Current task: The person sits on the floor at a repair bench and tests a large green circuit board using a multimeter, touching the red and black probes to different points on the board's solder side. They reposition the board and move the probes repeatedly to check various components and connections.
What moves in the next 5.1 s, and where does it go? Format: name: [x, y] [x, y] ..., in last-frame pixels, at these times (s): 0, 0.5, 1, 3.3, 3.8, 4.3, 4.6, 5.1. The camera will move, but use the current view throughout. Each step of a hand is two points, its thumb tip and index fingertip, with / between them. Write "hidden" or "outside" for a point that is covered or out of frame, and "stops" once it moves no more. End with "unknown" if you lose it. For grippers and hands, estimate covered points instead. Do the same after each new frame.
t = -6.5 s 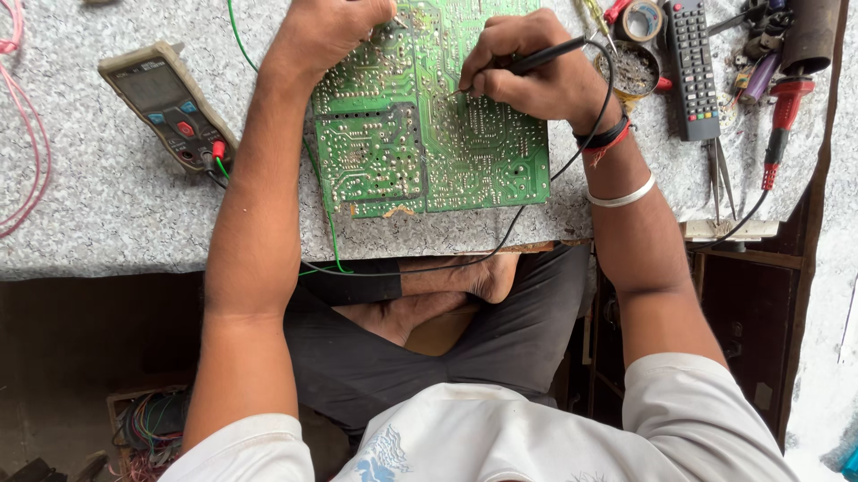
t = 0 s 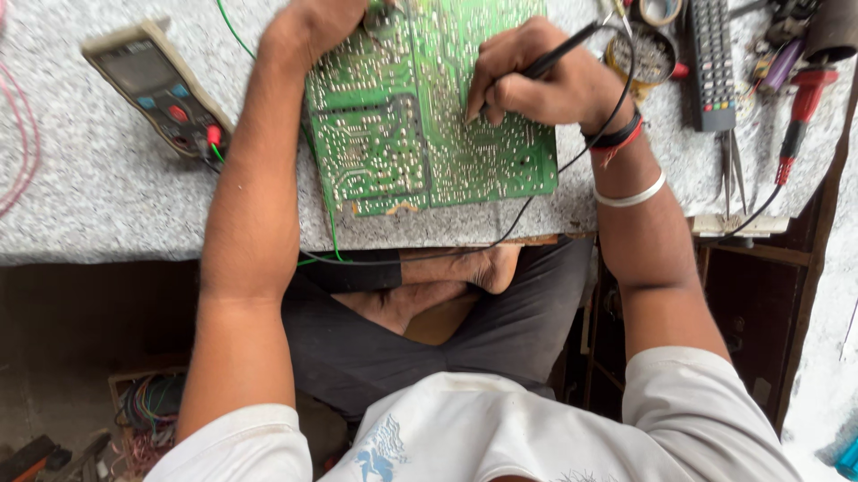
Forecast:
large green circuit board: [429, 91] [429, 91] [429, 91] [489, 137] [491, 145] [481, 156] [495, 156] [492, 155]
black multimeter probe: [544, 62] [541, 60] [541, 65] outside outside outside outside outside
right hand: [499, 95]/[475, 106] [491, 104]/[472, 118] [492, 108]/[471, 122] outside outside outside outside outside

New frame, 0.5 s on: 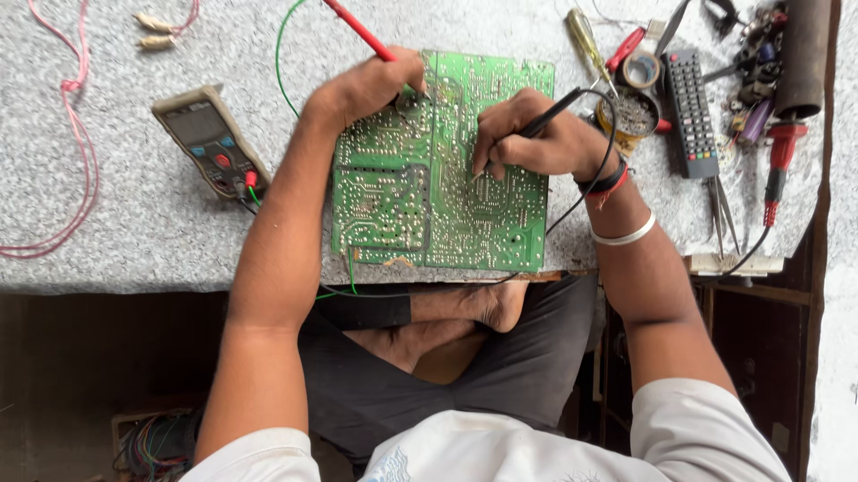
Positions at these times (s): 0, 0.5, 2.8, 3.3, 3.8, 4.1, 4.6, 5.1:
large green circuit board: [442, 161] [442, 161] [495, 183] [497, 190] [489, 199] [501, 198] [498, 198] [494, 189]
black multimeter probe: [539, 120] [539, 124] [565, 69] [572, 66] [583, 62] [588, 61] [590, 59] [611, 42]
left hand: [421, 69]/[423, 91] [424, 73]/[424, 94] [435, 99]/[431, 98] [434, 99]/[430, 98] [435, 98]/[415, 101] stops
right hand: [497, 156]/[481, 168] [498, 159]/[480, 171] [580, 23]/[550, 57] [582, 22]/[557, 54] [593, 29]/[575, 43] [597, 28]/[576, 41] stops

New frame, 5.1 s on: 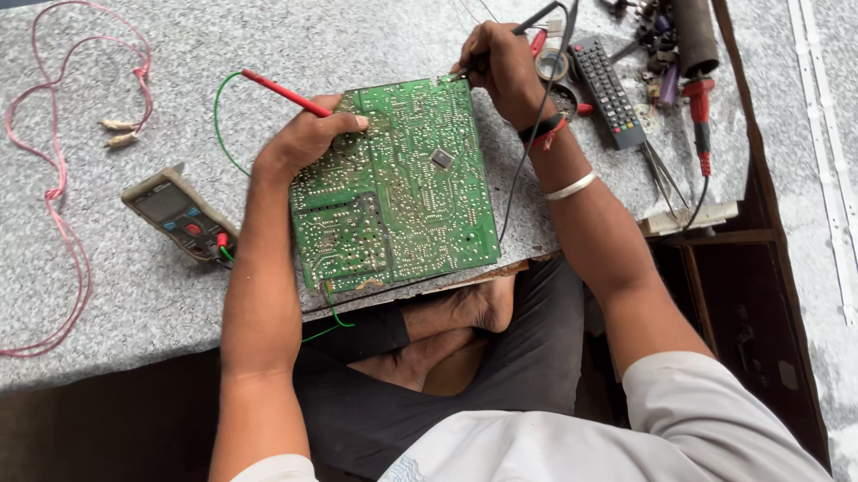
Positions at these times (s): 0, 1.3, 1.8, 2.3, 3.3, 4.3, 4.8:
black multimeter probe: [493, 44] [512, 34] [509, 33] [508, 29] [505, 32] [484, 53] [480, 54]

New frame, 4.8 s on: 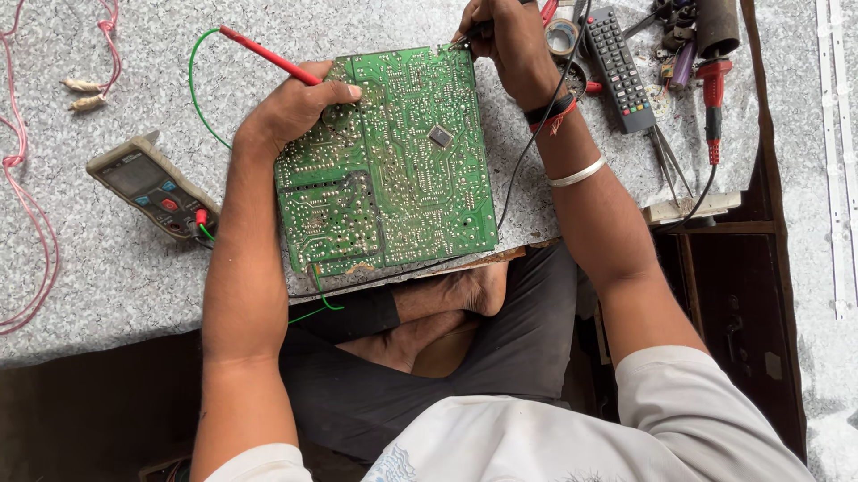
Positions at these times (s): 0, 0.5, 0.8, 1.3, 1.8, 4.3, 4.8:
black multimeter probe: [485, 25] [481, 27] [480, 27] [484, 27] [480, 30] hidden [432, 87]

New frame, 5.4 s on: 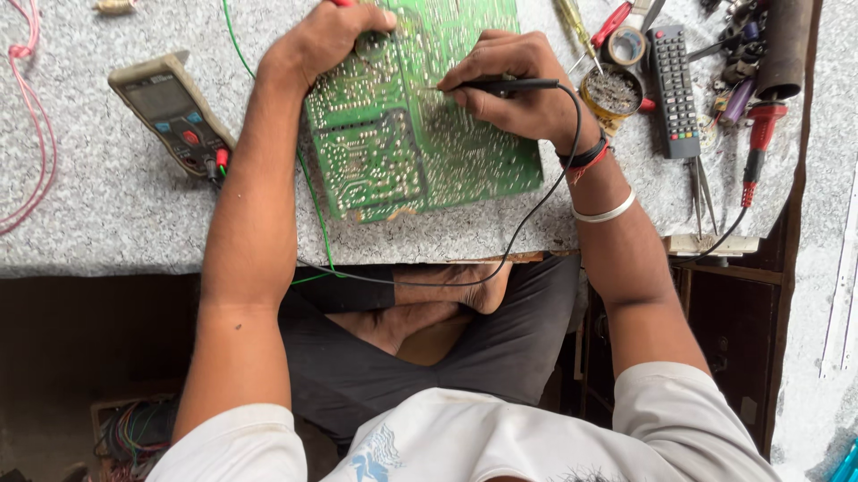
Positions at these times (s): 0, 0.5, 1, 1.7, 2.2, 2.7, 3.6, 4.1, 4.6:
large green circuit board: [418, 100] [412, 130] stops
red multimeter probe: [342, 3] [343, 6] [335, 0] outside outside outside outside stops
left hand: [395, 21]/[393, 26] [402, 51]/[396, 56] [401, 53]/[397, 57] [397, 49]/[387, 54] [397, 47]/[396, 52] [394, 52]/[381, 61] [391, 48]/[383, 57] [386, 47]/[386, 56] [385, 48]/[391, 55]
right hand: [461, 98]/[449, 87] [458, 109]/[447, 96] [451, 107]/[443, 90] [447, 109]/[436, 93] [452, 108]/[439, 95] [459, 106]/[443, 93] [469, 99]/[450, 89] [472, 87]/[455, 89] [472, 92]/[458, 91]

